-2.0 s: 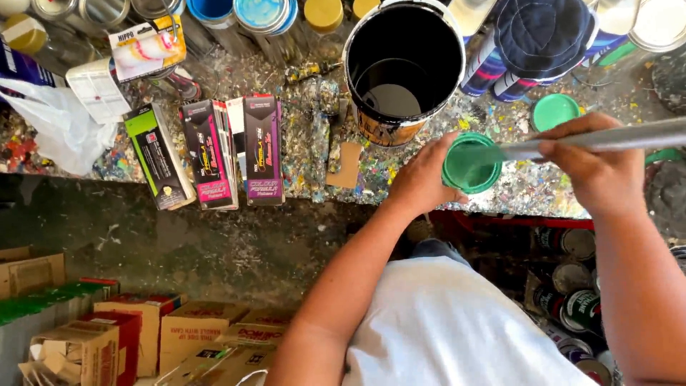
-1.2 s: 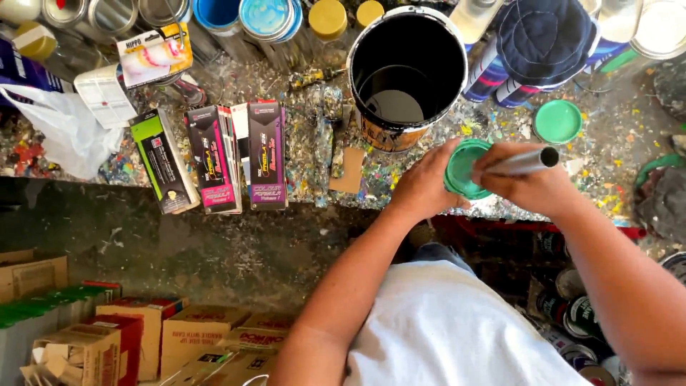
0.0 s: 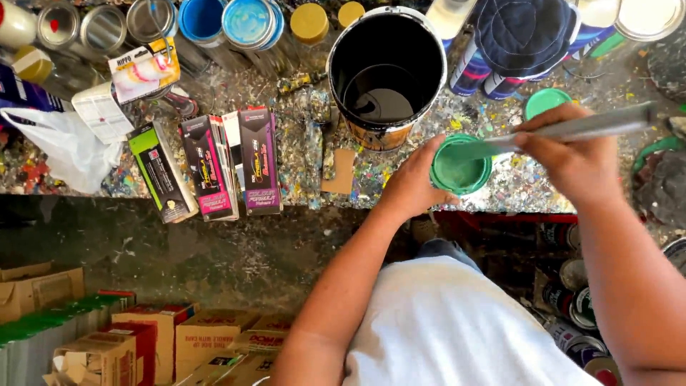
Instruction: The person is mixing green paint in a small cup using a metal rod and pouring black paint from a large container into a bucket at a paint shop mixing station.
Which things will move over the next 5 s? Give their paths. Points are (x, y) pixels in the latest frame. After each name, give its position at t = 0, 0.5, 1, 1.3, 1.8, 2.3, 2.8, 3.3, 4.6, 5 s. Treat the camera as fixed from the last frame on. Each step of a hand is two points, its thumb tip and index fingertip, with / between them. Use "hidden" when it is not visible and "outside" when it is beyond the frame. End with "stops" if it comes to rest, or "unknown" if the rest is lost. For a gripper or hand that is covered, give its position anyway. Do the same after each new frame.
metal stirring rod: (552, 133) (505, 154) (499, 138) (496, 133) (526, 142) (528, 140) (505, 140) (487, 162) (502, 140) (502, 140)
large bucket of black paint: (386, 75) (386, 75) (386, 75) (386, 75) (386, 75) (386, 75) (386, 75) (386, 75) (393, 86) (406, 91)
small green paint cup: (461, 164) (457, 167) (456, 168) (456, 168) (457, 163) (460, 170) (458, 160) (449, 156) (443, 162) (443, 162)
left hand: (456, 202)/(443, 136) (457, 203)/(442, 136) (457, 203)/(442, 136) (457, 203)/(443, 135) (455, 201)/(442, 133) (462, 203)/(445, 140) (454, 192)/(426, 144) (446, 202)/(401, 147) (338, 131)/(320, 116) (339, 154)/(341, 119)
right hand: (508, 142)/(511, 135) (475, 166)/(476, 168) (467, 158)/(467, 157) (466, 154)/(468, 155) (489, 158)/(490, 150) (492, 147)/(495, 147) (472, 144)/(475, 141) (492, 169)/(478, 138) (463, 20)/(402, 35) (475, 38)/(426, 38)

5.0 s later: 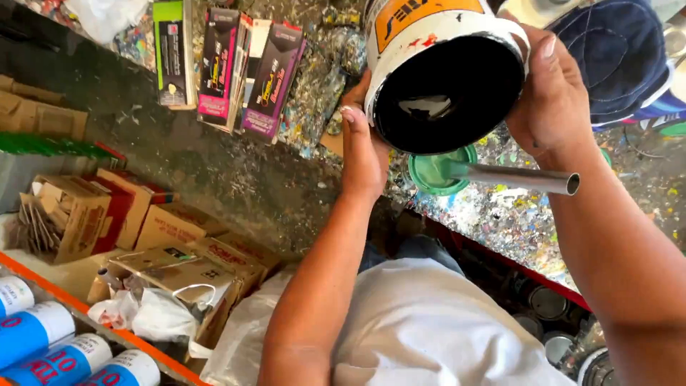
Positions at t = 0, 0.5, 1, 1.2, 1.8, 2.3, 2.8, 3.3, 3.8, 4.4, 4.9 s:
large bucket of black paint: (445, 75) (450, 87) (452, 94) (454, 95) (457, 98) (458, 97) (458, 94) (457, 88) (462, 72) (437, 42) (424, 52)
left hand: (344, 111)/(369, 75) (346, 116)/(373, 81) (358, 114)/(377, 84) (361, 112)/(378, 85) (364, 113)/(381, 84) (366, 112)/(384, 83) (366, 112)/(384, 84) (365, 108)/(384, 77) (370, 71)/(370, 35) (359, 36)/(363, 40) (352, 38)/(354, 37)
right hand: (546, 45)/(497, 23) (546, 58)/(508, 22) (540, 67)/(516, 27) (543, 70)/(519, 29) (546, 73)/(531, 32) (548, 73)/(531, 36) (548, 75)/(527, 41) (549, 65)/(527, 41) (578, 22)/(540, 50) (538, 36)/(499, 4) (501, 72)/(489, 43)

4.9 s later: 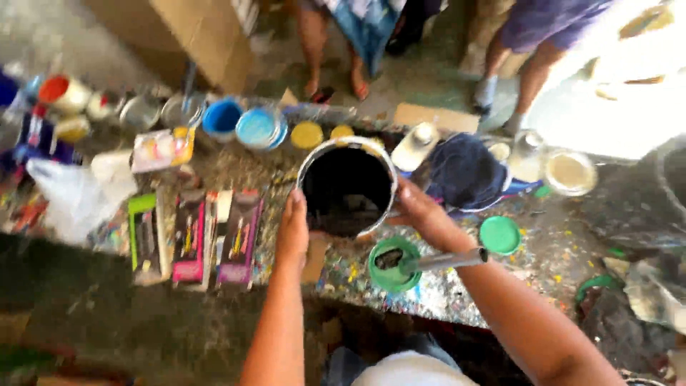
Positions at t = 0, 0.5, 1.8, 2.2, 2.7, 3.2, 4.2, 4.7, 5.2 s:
metal stirring rod: (445, 261) (438, 262) (426, 257) (462, 267) (414, 250) (426, 251) (430, 261) (421, 247) (431, 248)
left hand: (294, 191)/(295, 187) (344, 271)/(334, 240) (395, 294)/(382, 233) (394, 294)/(383, 234) stops
right hand: (401, 188)/(388, 170) (428, 272)/(437, 245) (416, 253)/(417, 249) (448, 253)/(453, 249) (405, 251)/(406, 244) (415, 253)/(418, 258) (417, 256)/(418, 266) (409, 251)/(408, 247) (419, 255)/(417, 252)

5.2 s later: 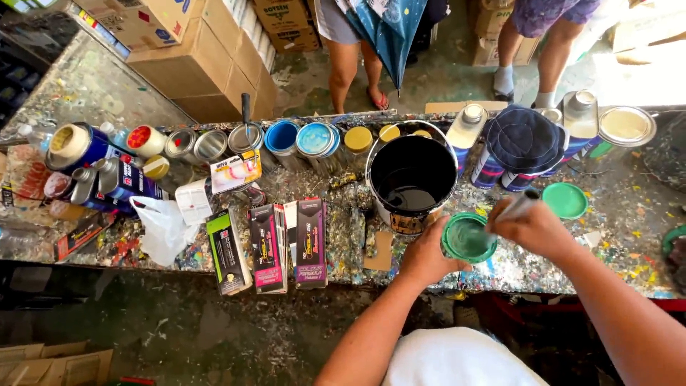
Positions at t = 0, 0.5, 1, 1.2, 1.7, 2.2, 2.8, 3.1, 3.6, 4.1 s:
metal stirring rod: (509, 212) (536, 227) (525, 225) (538, 230) (547, 228) (546, 232) (545, 222) (515, 212) (512, 223) (502, 219)
right hand: (491, 229)/(488, 226) (508, 231)/(509, 227) (500, 228)/(506, 229) (507, 226)/(514, 226) (515, 225)/(521, 226) (519, 227)/(524, 230) (515, 219)/(521, 219) (488, 225)/(492, 220) (490, 230)/(489, 232) (477, 233)/(480, 230)

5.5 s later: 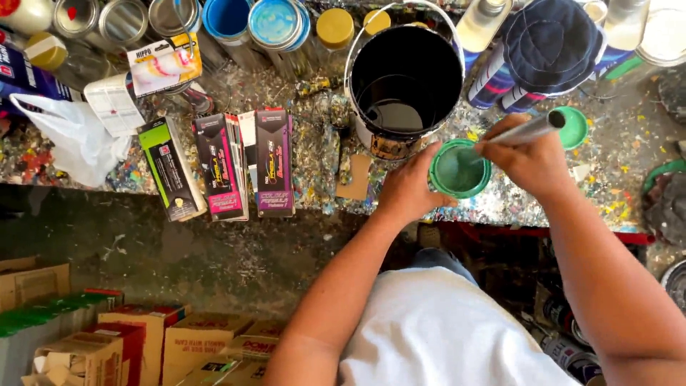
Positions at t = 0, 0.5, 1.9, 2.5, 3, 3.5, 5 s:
metal stirring rod: (514, 136) (514, 142) (505, 140) (504, 124) (516, 135) (531, 107) (539, 115)
left hand: (456, 205)/(439, 141) (456, 204)/(440, 140) (456, 205)/(440, 140) (456, 204)/(439, 140) (466, 205)/(444, 138) (450, 203)/(449, 151) (462, 212)/(450, 160)
right hand: (479, 152)/(484, 151) (481, 158)/(481, 159) (469, 155)/(475, 153) (471, 144)/(475, 143) (489, 141)/(490, 139) (499, 117)/(500, 116) (509, 110)/(513, 109)

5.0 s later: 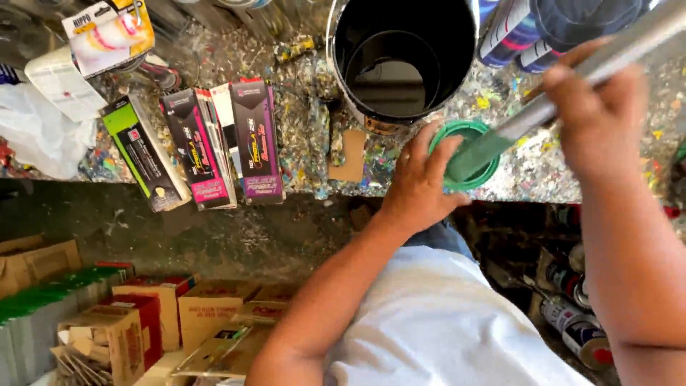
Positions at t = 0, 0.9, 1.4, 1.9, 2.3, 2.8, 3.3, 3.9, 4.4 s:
metal stirring rod: (568, 89) (582, 78) (534, 139) (527, 101) (522, 109) (586, 139) (523, 137) (517, 129) (518, 98)
left hand: (468, 198)/(456, 143) (468, 192)/(447, 129) (471, 194)/(440, 120) stops
right hand: (531, 83)/(536, 81) (522, 99)/(528, 92) (491, 158)/(495, 150) (485, 133)/(487, 129) (475, 133)/(481, 129) (528, 137)/(528, 136) (483, 152)/(483, 150) (476, 153)/(475, 149) (476, 136)/(475, 134)

